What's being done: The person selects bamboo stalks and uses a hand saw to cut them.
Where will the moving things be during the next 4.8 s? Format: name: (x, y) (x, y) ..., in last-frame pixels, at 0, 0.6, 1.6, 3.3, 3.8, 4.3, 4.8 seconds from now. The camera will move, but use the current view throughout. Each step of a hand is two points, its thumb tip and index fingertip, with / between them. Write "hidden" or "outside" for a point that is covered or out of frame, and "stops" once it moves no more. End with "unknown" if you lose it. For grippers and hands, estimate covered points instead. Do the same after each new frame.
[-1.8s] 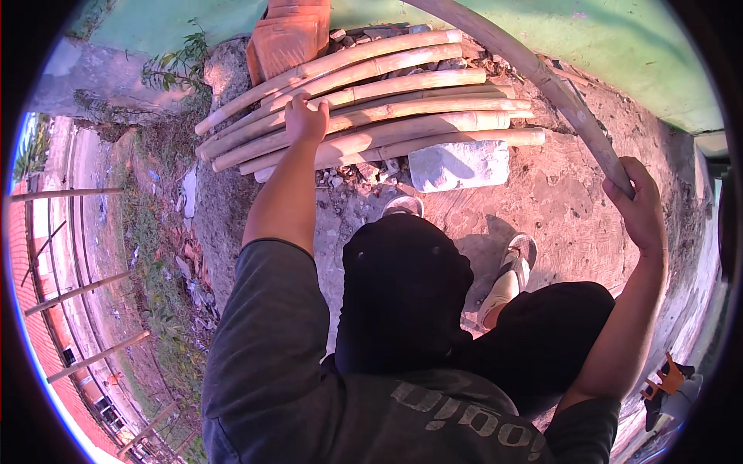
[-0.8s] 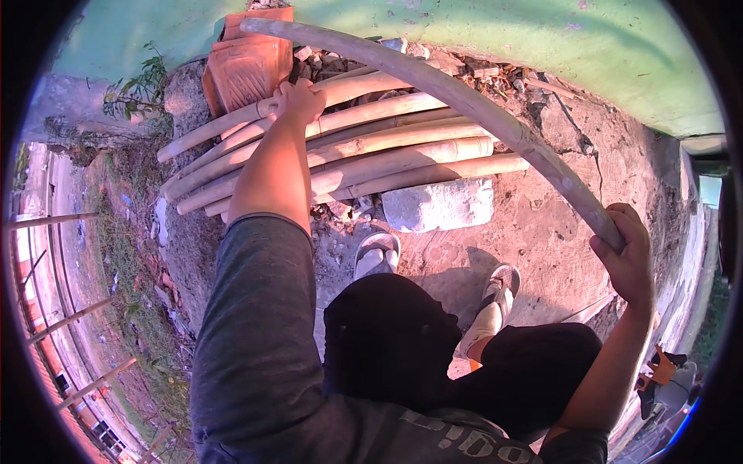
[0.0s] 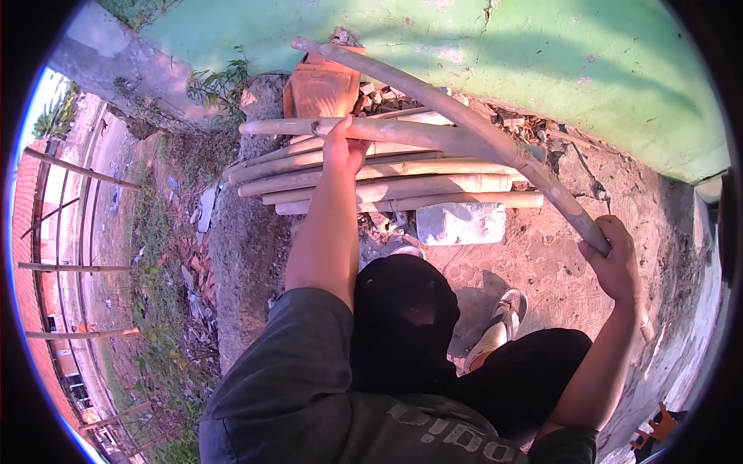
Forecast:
long bamboo stalk: (522, 160) (556, 135) (564, 145) (552, 191) (561, 199) (545, 141) (538, 143)
shorter bamboo stalk: (377, 130) (447, 130) (493, 137) (472, 139) (506, 162) (506, 141) (504, 141)
left hand: (348, 113)/(352, 109) (496, 149)/(458, 117) (523, 156)/(497, 129) (479, 121)/(476, 102) (520, 177)/(505, 124) (534, 169)/(514, 123) (536, 169)/(517, 126)
right hand: (585, 249)/(593, 230) (596, 242)/(605, 234) (585, 233)/(594, 229) (545, 222)/(550, 209) (566, 240)/(571, 228) (574, 231)/(580, 225) (572, 236)/(580, 231)

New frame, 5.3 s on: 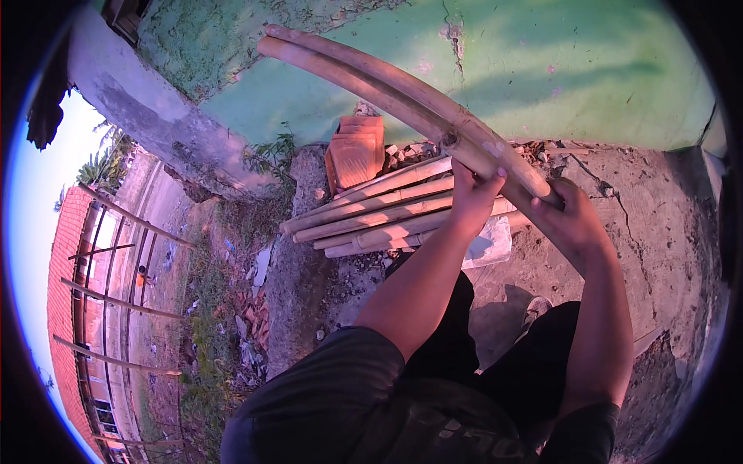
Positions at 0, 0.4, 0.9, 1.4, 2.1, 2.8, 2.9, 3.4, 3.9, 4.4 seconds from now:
long bamboo stalk: (490, 142) (502, 156) (499, 161) (504, 164) (506, 165) (503, 163) (503, 164) (513, 172) (521, 180) (519, 172)
shorter bamboo stalk: (467, 153) (465, 155) (444, 152) (448, 149) (444, 148) (439, 146) (439, 146) (446, 154) stops
left hand: (502, 167)/(475, 138) (500, 167)/(474, 137) (474, 154)/(461, 134) (465, 146)/(453, 135) (454, 136)/(463, 138) (450, 134)/(456, 134) (451, 135)/(455, 132) (459, 139)/(466, 144) stops
right hand: (536, 202)/(545, 196) (531, 199)/(539, 189) (512, 194)/(520, 185) (504, 192)/(513, 189) (498, 194)/(510, 193) (494, 190)/(506, 192) (494, 188)/(506, 193) (501, 195)/(509, 207) (508, 204)/(516, 212) (507, 200)/(517, 209)

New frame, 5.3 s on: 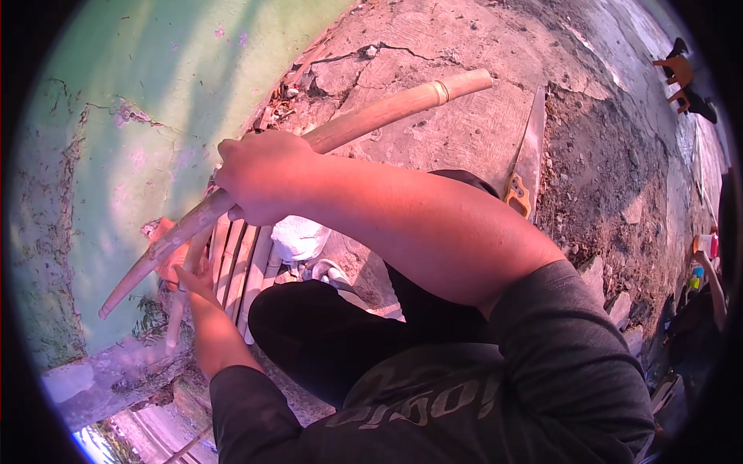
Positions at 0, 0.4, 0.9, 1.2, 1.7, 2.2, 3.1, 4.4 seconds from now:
long bamboo stalk: (223, 200) (218, 216) (206, 269) (222, 311) (253, 245) (282, 258) (277, 268) (288, 289)
shorter bamboo stalk: (195, 253) (195, 270) stops
hand saw with orange handle: (528, 160) (528, 160) (528, 160) (528, 160) (528, 160) (528, 160) (528, 160) (525, 129)
left hand: (175, 260)/(189, 255) (222, 304)/(230, 298) (226, 352)/(204, 352) (226, 338)/(184, 326) (247, 292)/(229, 300) (272, 313)/(261, 314) (275, 294)/(258, 288) (288, 280)/(275, 274)
right hand: (243, 214)/(244, 190) (253, 206)/(246, 183) (239, 239)/(227, 214) (249, 272)/(223, 251) (474, 80)/(473, 52) (381, 107)/(379, 106) (345, 88)/(335, 94) (380, 105)/(374, 108)

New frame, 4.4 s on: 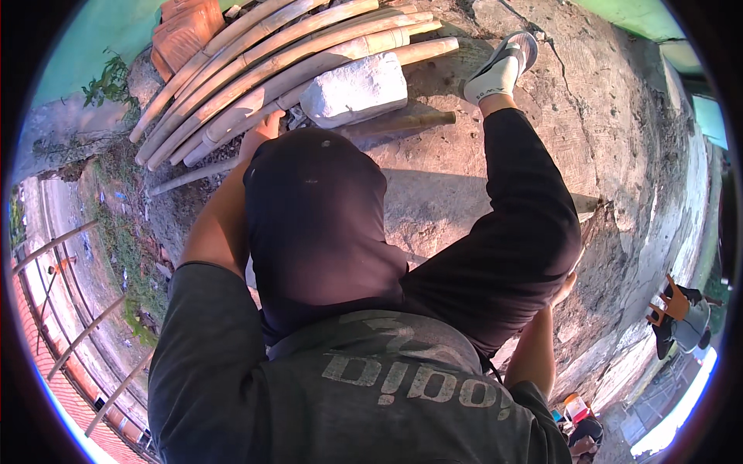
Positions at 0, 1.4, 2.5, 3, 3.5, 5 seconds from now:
long bamboo stalk: (279, 137) (296, 99) (314, 113) (309, 97) stops
hand saw with orange handle: (584, 220) (634, 165) (494, 132) (484, 127) (483, 131) (492, 143)
left hand: (288, 130)/(280, 113) (287, 111)/(268, 119) (323, 118)/(297, 108) (325, 105)/(304, 85) (330, 93)/(303, 100) (330, 93)/(306, 105)
right hand: (527, 86)/(512, 78) (637, 273)/(624, 270) (532, 231)/(518, 228) (527, 223)/(512, 226) (520, 235)/(508, 235) (506, 255)/(504, 257)

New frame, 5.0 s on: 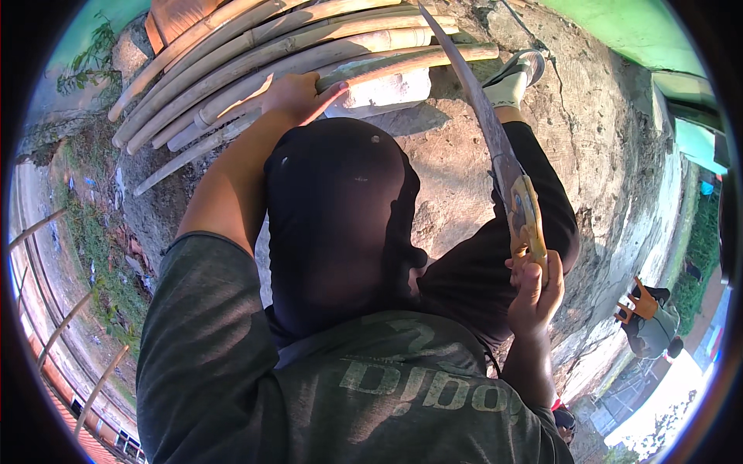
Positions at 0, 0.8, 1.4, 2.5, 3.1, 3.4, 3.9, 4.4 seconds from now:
hand saw with orange handle: (499, 151) (479, 127) (486, 135) (478, 104) (481, 127) (474, 97) (476, 93) (489, 145)
right hand: (534, 260)/(523, 260) (492, 226)/(495, 234) (498, 236)/(499, 250) (497, 191)/(492, 206) (500, 219)/(497, 239) (498, 186)/(491, 203) (506, 174)/(491, 189) (520, 245)/(498, 252)

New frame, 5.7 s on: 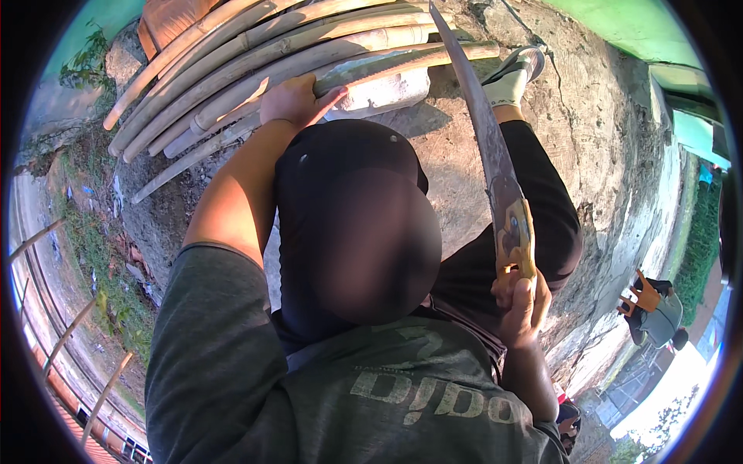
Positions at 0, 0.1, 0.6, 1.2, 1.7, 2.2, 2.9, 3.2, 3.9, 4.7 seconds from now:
hand saw with orange handle: (497, 168) (492, 138) (500, 180) (496, 174) (484, 103) (475, 71) (479, 82) (504, 180) (502, 187) (487, 126)
right hand: (531, 274)/(504, 263) (528, 233)/(502, 234) (527, 286)/(502, 282) (526, 280)/(501, 275) (528, 194)/(507, 211) (514, 152)/(502, 176) (526, 166)/(506, 187) (539, 288)/(509, 281) (530, 297)/(503, 294) (522, 208)/(498, 221)

